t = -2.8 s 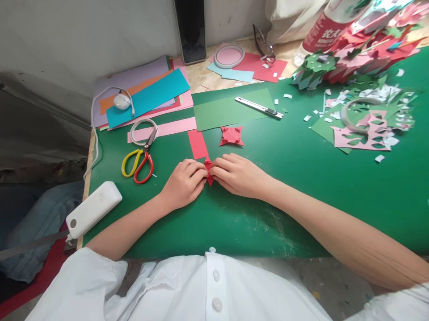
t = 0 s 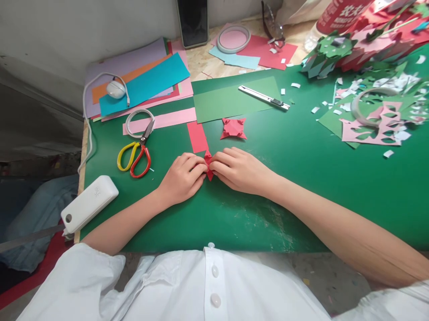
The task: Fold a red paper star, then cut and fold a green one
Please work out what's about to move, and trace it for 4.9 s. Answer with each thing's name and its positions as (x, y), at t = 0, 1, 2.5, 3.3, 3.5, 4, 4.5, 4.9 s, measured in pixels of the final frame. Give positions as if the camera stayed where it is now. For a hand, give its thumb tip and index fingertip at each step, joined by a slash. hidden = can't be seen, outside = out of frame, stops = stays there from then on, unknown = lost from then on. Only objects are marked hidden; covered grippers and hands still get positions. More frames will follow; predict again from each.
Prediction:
right hand: (213, 168)/(214, 169) (213, 169)/(214, 168) (216, 165)/(216, 170) (213, 172)/(217, 176) stops

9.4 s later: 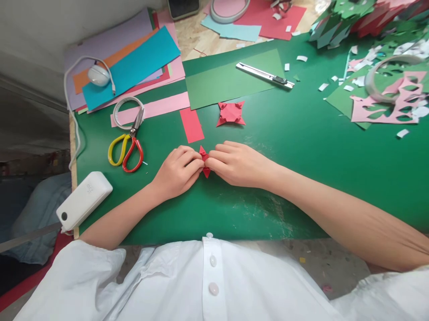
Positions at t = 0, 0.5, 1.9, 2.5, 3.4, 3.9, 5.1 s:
left hand: (200, 166)/(202, 167) (199, 166)/(202, 169) (201, 168)/(201, 171) (201, 166)/(201, 167) (200, 166)/(201, 165) (199, 165)/(203, 164) (197, 165)/(204, 156)
right hand: (209, 163)/(213, 166) (209, 163)/(214, 168) (211, 166)/(215, 170) (213, 166)/(214, 170) (208, 164)/(212, 152) (211, 163)/(212, 152) (220, 152)/(216, 154)

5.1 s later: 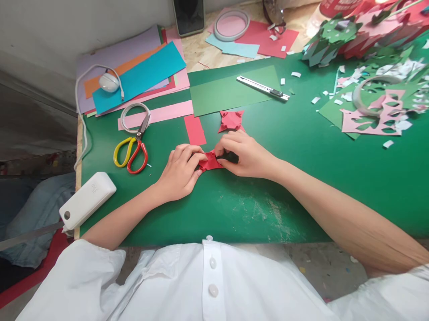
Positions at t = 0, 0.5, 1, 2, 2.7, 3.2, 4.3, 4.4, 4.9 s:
left hand: (199, 168)/(206, 160) (202, 170)/(207, 162) (202, 167)/(203, 168) (202, 166)/(202, 169) (203, 167)/(203, 170) (205, 167)/(201, 169) (203, 168)/(204, 169) (202, 168)/(203, 168) (202, 168)/(203, 166)
right hand: (221, 157)/(218, 158) (216, 160)/(215, 164) (215, 165)/(216, 168) (211, 165)/(215, 168) (212, 165)/(215, 172) (213, 164)/(212, 167) (215, 164)/(214, 167) (213, 165)/(213, 164) (212, 166)/(209, 149)

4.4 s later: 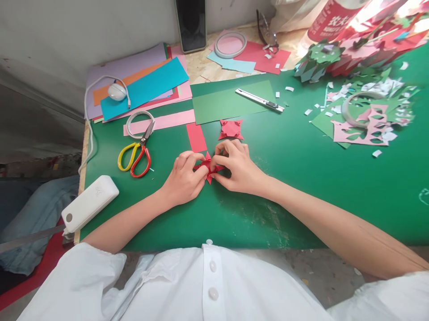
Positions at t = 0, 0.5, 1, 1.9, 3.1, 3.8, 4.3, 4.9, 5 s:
red folded paper star: (210, 168) (212, 167) (212, 168) (217, 162) (232, 131) stops
green rectangular paper sheet: (233, 102) (233, 102) (233, 102) (233, 102) (235, 84) (217, 74) (206, 160) (191, 155) (189, 156)
left hand: (203, 173)/(204, 174) (203, 173)/(204, 171) (203, 172)/(206, 170) (200, 170)/(203, 158) (213, 144)/(215, 124) (172, 135)/(176, 116) (164, 181)/(177, 170) (211, 191)/(211, 182) (206, 186)/(209, 182)
right hand: (213, 170)/(213, 169) (212, 171)/(210, 155) (213, 170)/(209, 157) (218, 154)/(220, 141) (263, 115)/(256, 110) (264, 116)/(260, 104) (244, 193)/(221, 171) (235, 177)/(222, 174) (235, 174)/(227, 176)

